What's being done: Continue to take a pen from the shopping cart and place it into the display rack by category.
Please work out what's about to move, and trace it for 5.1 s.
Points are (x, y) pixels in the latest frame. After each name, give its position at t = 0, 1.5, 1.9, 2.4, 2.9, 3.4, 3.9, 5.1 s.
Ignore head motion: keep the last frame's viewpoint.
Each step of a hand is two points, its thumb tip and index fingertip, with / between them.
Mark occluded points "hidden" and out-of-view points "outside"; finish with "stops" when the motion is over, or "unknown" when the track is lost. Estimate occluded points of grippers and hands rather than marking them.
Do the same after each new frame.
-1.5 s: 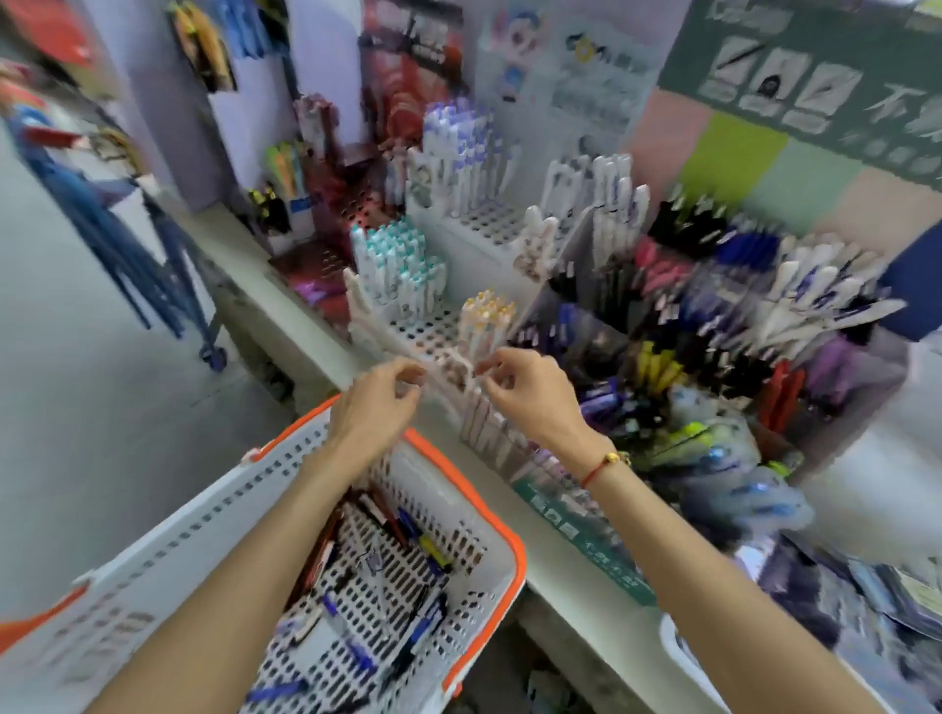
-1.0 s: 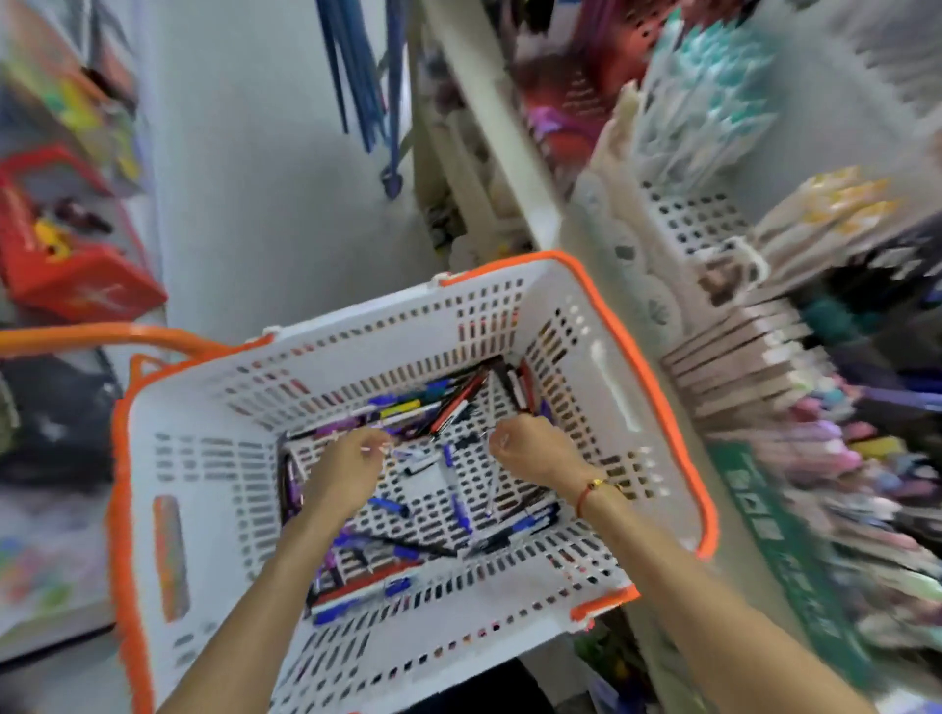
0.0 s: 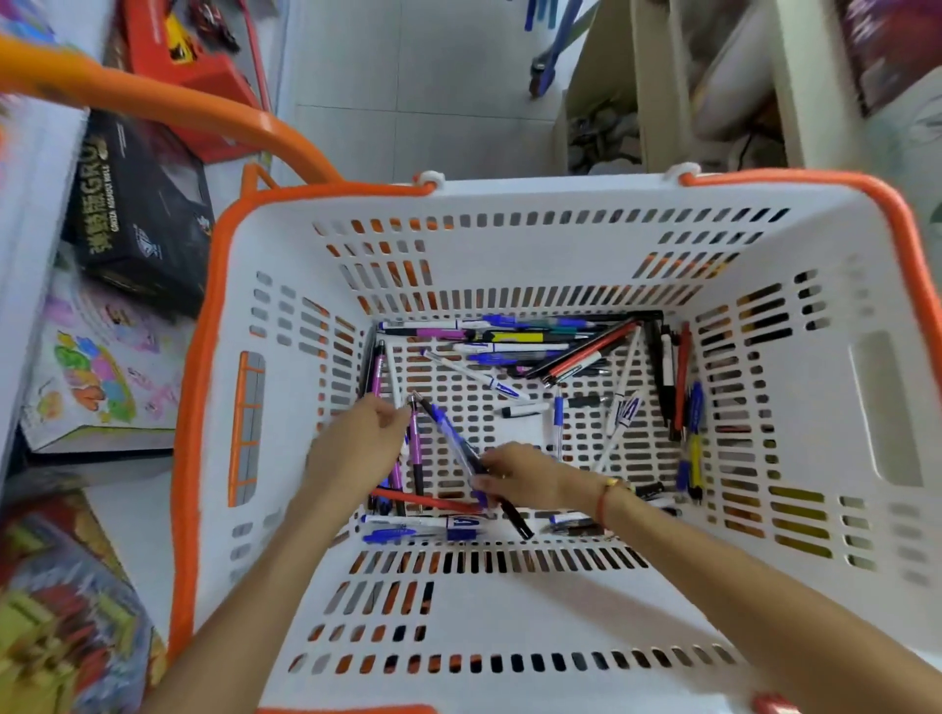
blue retractable pen: (450, 439) (468, 431) (469, 413) (440, 399) (429, 393) (446, 397) (467, 401) (496, 371)
slim black pen: (496, 496) (508, 431) (508, 398) (458, 388) (442, 389) (458, 398) (478, 406) (498, 399)
red pen: (592, 349) (592, 349) (592, 349) (572, 367) (552, 384) (569, 406) (550, 403) (528, 397)
white pen with black grip: hidden hidden hidden hidden hidden (553, 402) (536, 405) (516, 392)
slim dark gray pen: hidden hidden hidden hidden hidden (536, 392) (516, 401) (504, 406)
yellow pen with black grip: (518, 337) (518, 337) (518, 337) (518, 337) (509, 367) (514, 362) hidden hidden
left hand: (413, 401)/(399, 409) (500, 423)/(504, 438) (498, 404)/(513, 416) (455, 393)/(480, 394) (454, 383)/(474, 375) (470, 391)/(492, 389) (488, 400)/(504, 395) (512, 376)/(482, 358)
right hand: (468, 478)/(479, 495) (530, 414)/(537, 390) (538, 372)/(528, 363) (598, 387)/(572, 339) (556, 397)/(555, 383) (543, 377)/(515, 378) (523, 380)/(503, 387) (519, 372)/(500, 377)

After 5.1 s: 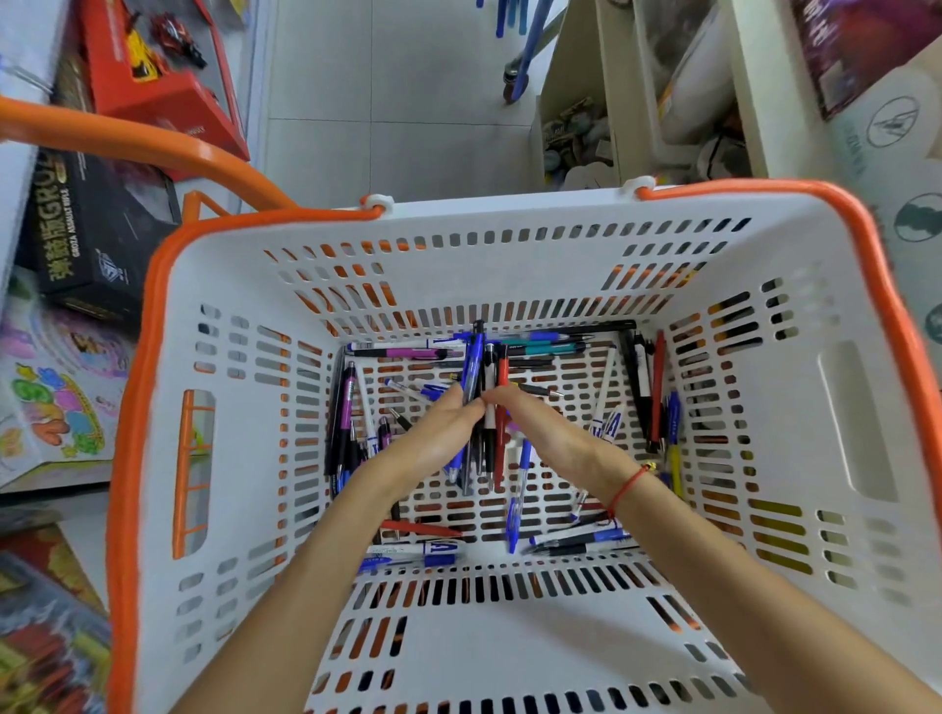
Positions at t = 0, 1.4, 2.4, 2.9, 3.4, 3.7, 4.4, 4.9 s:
blue retractable pen: (468, 390) (798, 295) hidden hidden hidden hidden outside outside
slim black pen: (471, 420) (800, 359) outside outside outside outside outside outside
red pen: (500, 417) (869, 334) hidden hidden hidden hidden hidden hidden
white pen with black grip: (489, 412) (830, 389) outside hidden hidden hidden hidden hidden
slim dark gray pen: (477, 427) hidden hidden hidden hidden hidden outside outside
left hand: (483, 395)/(454, 376) (879, 360)/(809, 398) unknown
right hand: (490, 391)/(472, 396) (738, 449)/(801, 525) unknown

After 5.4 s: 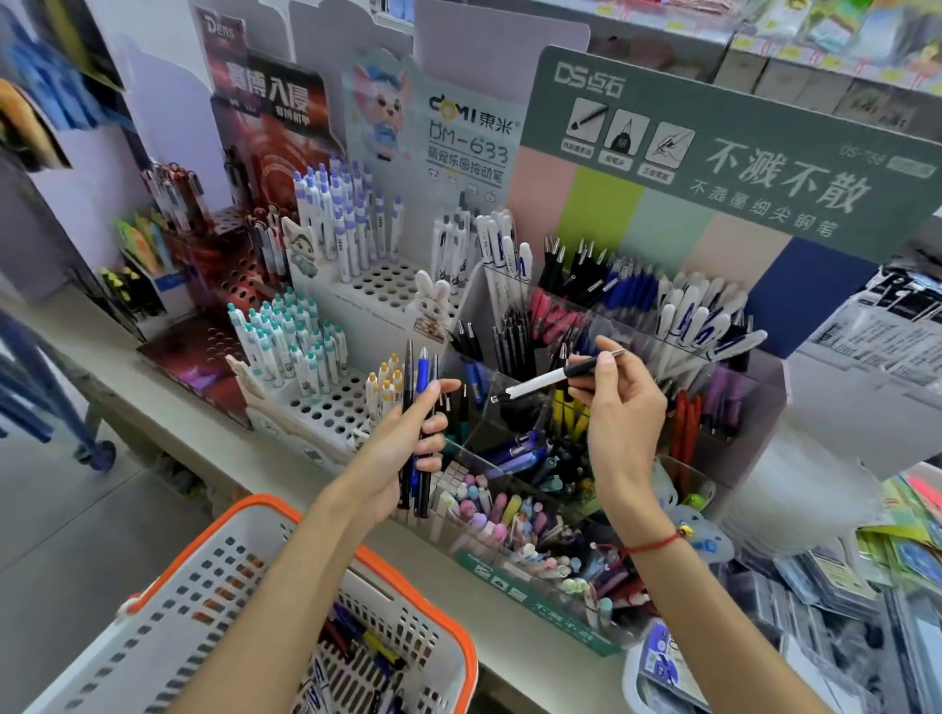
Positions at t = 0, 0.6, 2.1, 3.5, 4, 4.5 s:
blue retractable pen: (419, 415) (364, 437) (546, 445) (444, 429) (476, 406) (452, 422)
slim black pen: (428, 442) (376, 459) (553, 461) (431, 438) (501, 431) hidden
white pen with black grip: (552, 378) (460, 399) hidden hidden hidden hidden
slim dark gray pen: (406, 424) (350, 442) (528, 444) (542, 344) hidden hidden
left hand: (439, 382)/(462, 382) (382, 398)/(407, 398) (567, 425)/(585, 428) (439, 391)/(468, 411) (485, 399)/(508, 415) (456, 393)/(482, 399)
right hand: (608, 356)/(596, 336) (483, 368)/(482, 363) (644, 405)/(660, 381) (538, 337)/(548, 332) (545, 361)/(535, 360) (552, 310)/(557, 293)

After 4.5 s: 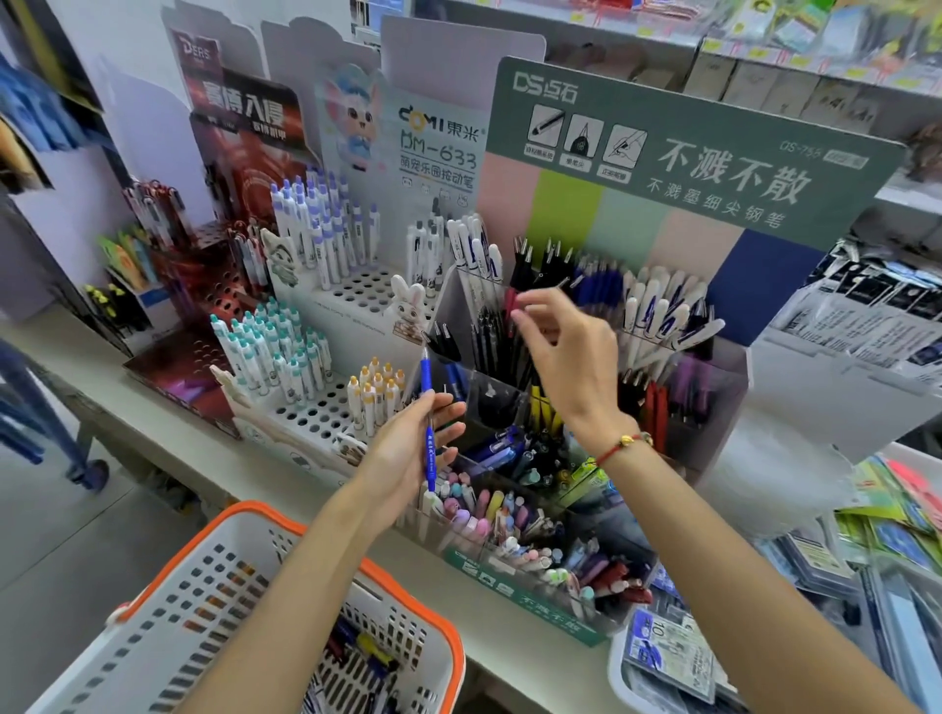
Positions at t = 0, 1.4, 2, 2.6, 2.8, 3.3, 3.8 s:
blue retractable pen: (428, 420) (530, 405) (708, 321) (605, 292) hidden hidden hidden
left hand: (431, 392)/(457, 397) (492, 415)/(513, 408) (529, 395)/(549, 359) (519, 413)/(540, 379) (517, 408)/(537, 382) (250, 591)/(272, 577) outside
right hand: (520, 308)/(525, 292) (568, 376)/(570, 365) (751, 310)/(802, 294) (610, 272)/(606, 267) (610, 282)/(612, 249) (324, 539)/(310, 538) outside

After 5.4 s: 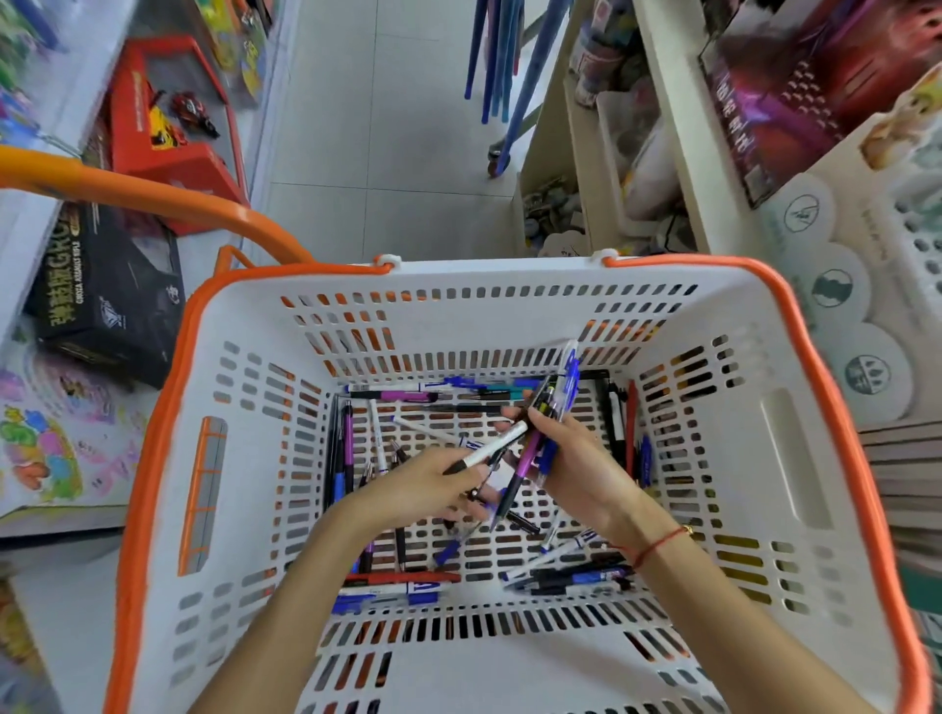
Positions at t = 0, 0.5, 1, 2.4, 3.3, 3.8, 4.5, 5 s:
clear pen with blue cap: (561, 409) (554, 417) (565, 417) (563, 446) (549, 434) (549, 420) (557, 411) (547, 421)
white pen with blue-marked clip: (564, 374) (555, 383) (546, 402) hidden (510, 466) (521, 416) (527, 412) (503, 409)
magenta pen with black grip: (524, 462) (522, 475) hidden (526, 471) (486, 506) (507, 419) (453, 449) (463, 462)
yellow pen with black grip: hidden (510, 467) hidden (534, 500) (513, 460) (502, 439) (461, 474) (453, 480)
white pen with black grip: (490, 448) (485, 474) (492, 455) (476, 507) (449, 472) (435, 455) (431, 429) (442, 437)
slim dark gray pen: hidden (514, 421) (493, 434) (500, 447) (488, 449) (415, 424) (408, 419) (422, 410)
left hand: (489, 465)/(497, 464) (481, 460)/(491, 466) (456, 458)/(472, 447) (525, 449)/(521, 502) (505, 489)/(506, 527) (442, 409)/(478, 436) (452, 418)/(471, 440) (470, 427)/(485, 420)
right hand: (526, 409)/(499, 410) (518, 418)/(491, 422) (525, 423)/(524, 453) (545, 421)/(503, 451) (519, 480)/(507, 453) (517, 438)/(526, 479) (539, 418)/(513, 442) (517, 427)/(524, 457)

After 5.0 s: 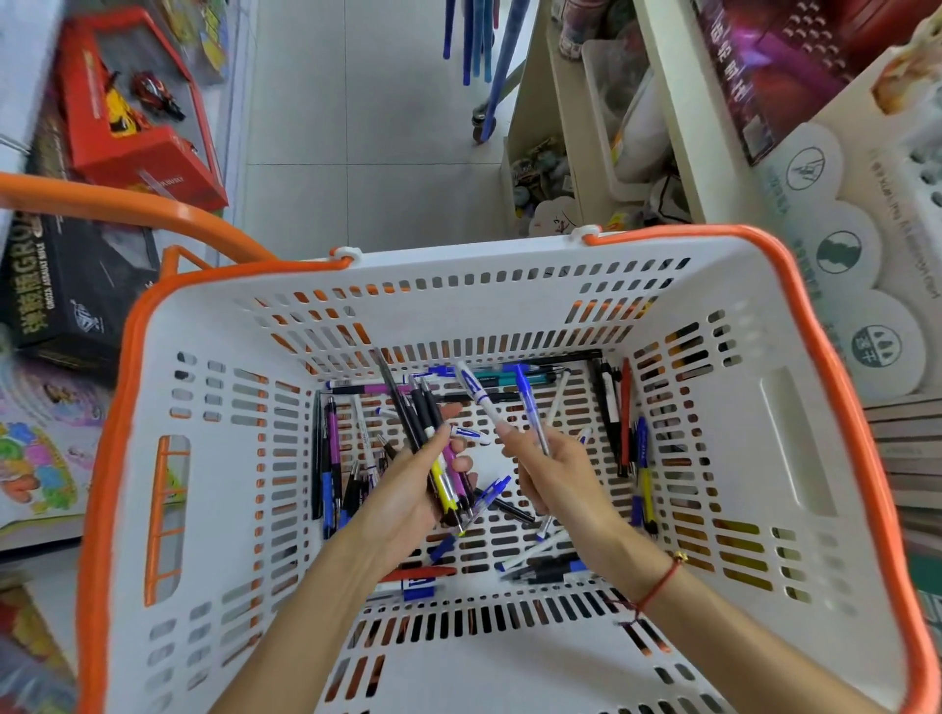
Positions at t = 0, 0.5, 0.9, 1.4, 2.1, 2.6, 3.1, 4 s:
clear pen with blue cap: (533, 414) (520, 458) (499, 505) (502, 488) outside hidden hidden hidden
white pen with blue-marked clip: (486, 403) (440, 451) (392, 441) (484, 491) outside hidden hidden hidden
magenta pen with black grip: (447, 459) (429, 459) (386, 473) (466, 494) outside outside hidden hidden
yellow pen with black grip: (439, 478) (421, 480) (377, 493) (445, 504) outside outside hidden hidden
white pen with black grip: (424, 434) (410, 425) (371, 426) (472, 456) outside hidden hidden hidden
slim dark gray pen: (402, 408) (389, 406) (355, 397) (457, 408) outside hidden hidden hidden
left hand: (453, 423)/(469, 414) (441, 408)/(464, 424) (411, 406)/(410, 430) (514, 456)/(501, 435) outside unknown
right hand: (501, 423)/(510, 452) (501, 448)/(494, 471) (519, 499)/(480, 498) (505, 454)/(509, 415) outside unknown

